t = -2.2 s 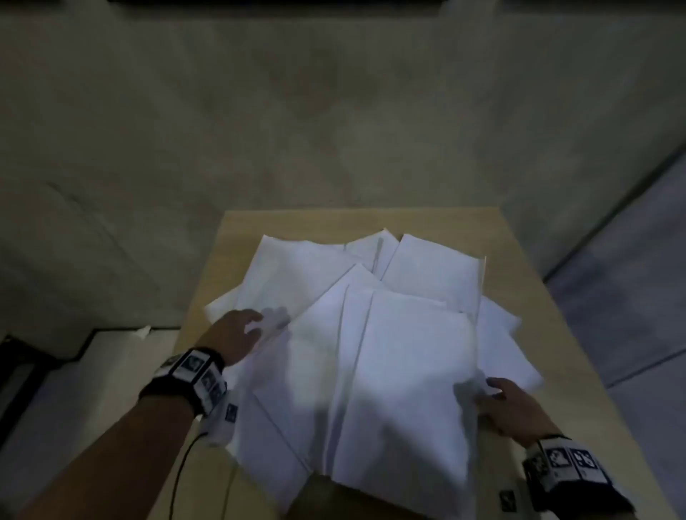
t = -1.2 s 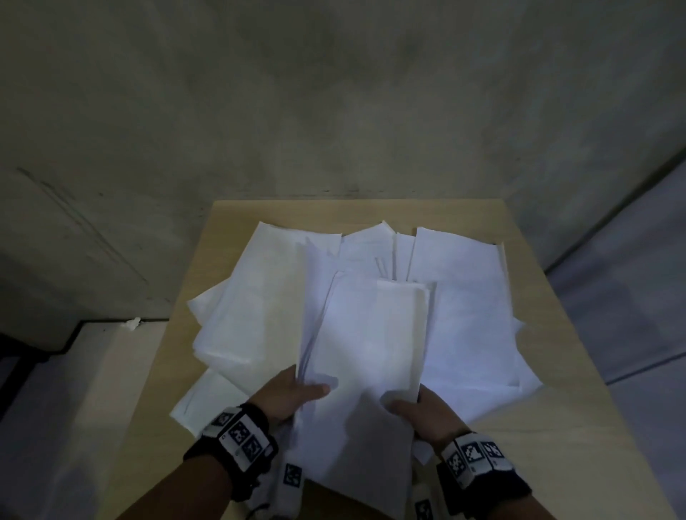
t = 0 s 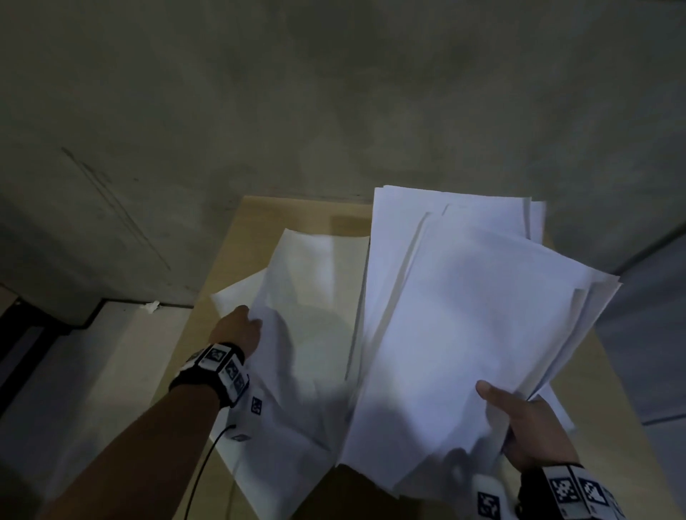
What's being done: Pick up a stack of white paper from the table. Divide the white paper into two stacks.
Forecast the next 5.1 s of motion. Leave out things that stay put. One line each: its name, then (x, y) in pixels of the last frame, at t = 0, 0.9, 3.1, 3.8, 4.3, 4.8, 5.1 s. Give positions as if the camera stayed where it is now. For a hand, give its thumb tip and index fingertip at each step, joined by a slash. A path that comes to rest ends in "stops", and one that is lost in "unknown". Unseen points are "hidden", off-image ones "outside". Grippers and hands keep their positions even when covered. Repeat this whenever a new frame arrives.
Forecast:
stack of white paper: (461, 343) (449, 369) (351, 353) (373, 344) (365, 363) (314, 364) (304, 363)
left hand: (257, 319)/(246, 321) (172, 285)/(193, 256) (289, 353)/(297, 325) (300, 343)/(316, 336) (323, 366)/(332, 362) (268, 372)/(285, 380) (259, 374)/(279, 378)
right hand: (474, 387)/(473, 392) (465, 409)/(478, 425) (497, 397)/(495, 383) (519, 290)/(522, 301) (426, 371)/(408, 363) (497, 357)/(536, 356) (464, 374)/(521, 336)

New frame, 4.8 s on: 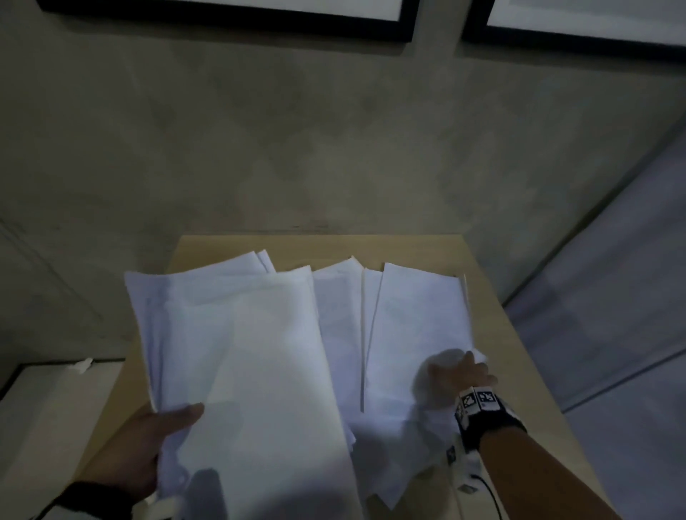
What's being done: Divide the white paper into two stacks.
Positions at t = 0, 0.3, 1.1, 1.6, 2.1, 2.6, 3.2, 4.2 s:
stack of white paper: (252, 397) (243, 398) (263, 411) (280, 397) (181, 399) (182, 411) (194, 415) (285, 376)
left hand: (204, 413)/(221, 418) (194, 416)/(217, 418) (218, 403)/(229, 391) (201, 358)/(238, 359) (129, 432)/(144, 425) (134, 444)/(149, 426) (149, 440)/(155, 417) (201, 418)/(221, 396)
right hand: (431, 365)/(465, 359) (404, 385)/(451, 342) (455, 306)/(451, 308) (334, 409)/(323, 385) (318, 370)/(361, 340) (370, 366)/(379, 363) (356, 368)/(364, 362) (353, 364)/(343, 349)

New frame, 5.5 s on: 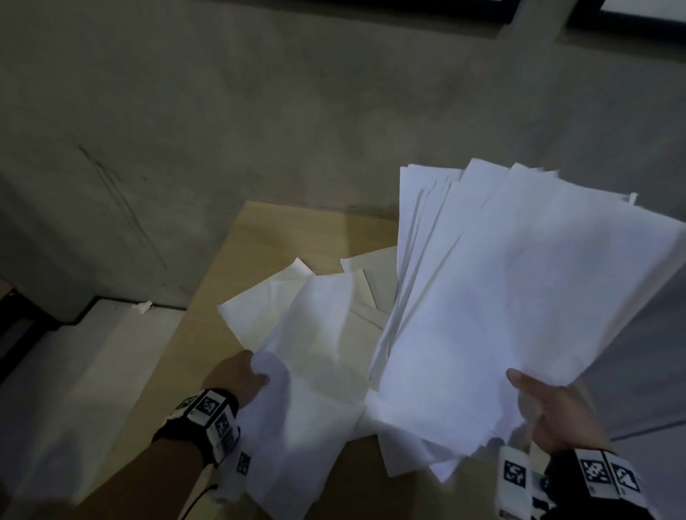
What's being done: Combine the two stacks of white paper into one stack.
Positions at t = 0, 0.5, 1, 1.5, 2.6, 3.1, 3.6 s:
stack of white paper: (498, 306) (518, 327) (425, 332) (457, 332) (494, 341) (472, 335) (380, 332)
left hand: (266, 373)/(252, 366) (267, 287)/(274, 272) (356, 334)/(342, 323) (378, 333)/(381, 331) (272, 333)/(264, 334) (240, 195)/(232, 205) (322, 301)/(295, 297)
right hand: (503, 370)/(508, 369) (509, 393)/(512, 387) (455, 381)/(456, 384) (490, 372)/(487, 350) (513, 378)/(515, 370) (491, 363)/(488, 355) (436, 359)/(436, 343)

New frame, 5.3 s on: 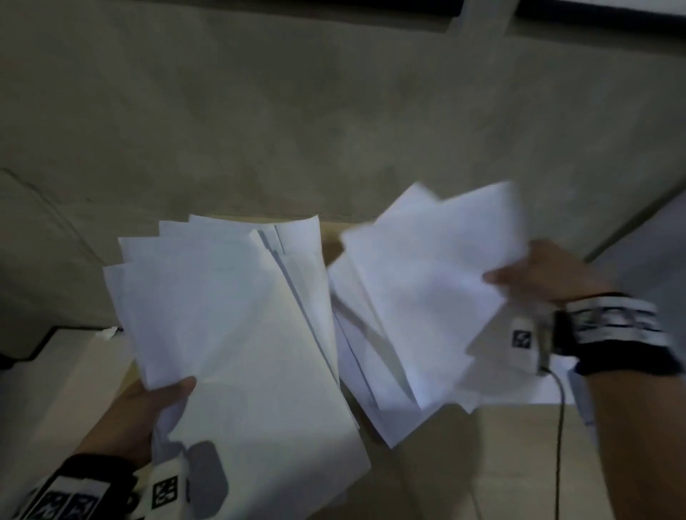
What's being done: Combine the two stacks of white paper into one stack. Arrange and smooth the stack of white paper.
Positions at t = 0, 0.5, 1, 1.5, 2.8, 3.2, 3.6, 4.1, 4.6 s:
stack of white paper: (244, 370) (285, 349) (261, 355) (193, 360) (215, 369) (218, 380) (278, 418) (335, 384) (367, 275)
right hand: (474, 275)/(490, 279) (378, 274)/(381, 259) (319, 349)/(322, 311) (296, 318)/(323, 321) (392, 376)/(424, 374) (418, 374)/(423, 369) (449, 274)/(425, 252) (394, 392)/(392, 374) (435, 329)/(437, 322)

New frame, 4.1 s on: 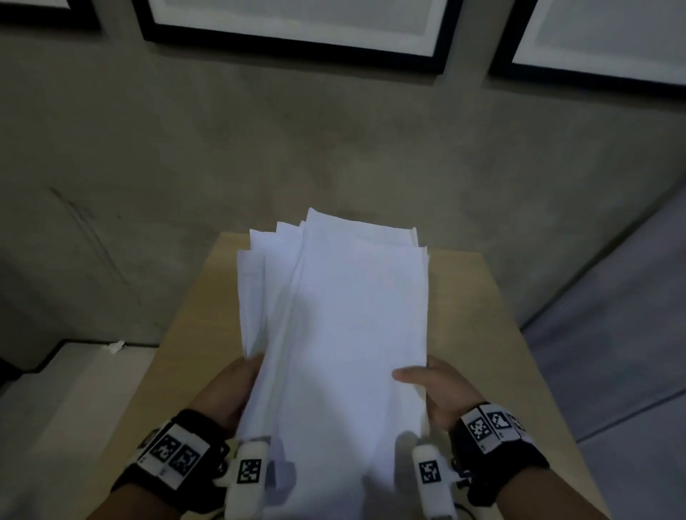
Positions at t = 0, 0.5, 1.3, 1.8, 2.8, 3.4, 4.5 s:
stack of white paper: (338, 370) (367, 272) (372, 311) (372, 316) (381, 313) (397, 284) (378, 358)
left hand: (277, 346)/(291, 357) (315, 316)/(305, 293) (329, 299)/(322, 273) (328, 304)/(321, 274) (315, 333)/(314, 320) (309, 315)/(309, 294) (323, 302)/(321, 306)
right hand: (389, 378)/(388, 365) (423, 320)/(425, 315) (422, 309)/(425, 287) (442, 297)/(463, 264) (447, 254)/(440, 248) (458, 330)/(462, 324) (433, 349)/(502, 309)

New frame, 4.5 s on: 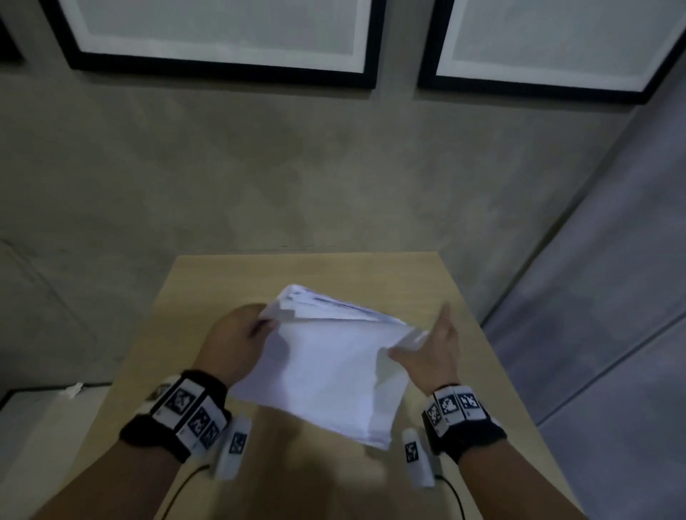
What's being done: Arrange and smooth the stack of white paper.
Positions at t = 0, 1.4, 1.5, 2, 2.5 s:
stack of white paper: (334, 365) (331, 329) (331, 326) (330, 319) (330, 319)
left hand: (273, 316)/(274, 320) (280, 248)/(233, 231) (266, 250)/(235, 232) (285, 292)/(263, 274) (280, 337)/(271, 327)
right hand: (389, 349)/(449, 303) (391, 270)/(388, 292) (393, 266)/(393, 293) (388, 317)/(379, 303) (379, 350)/(372, 338)

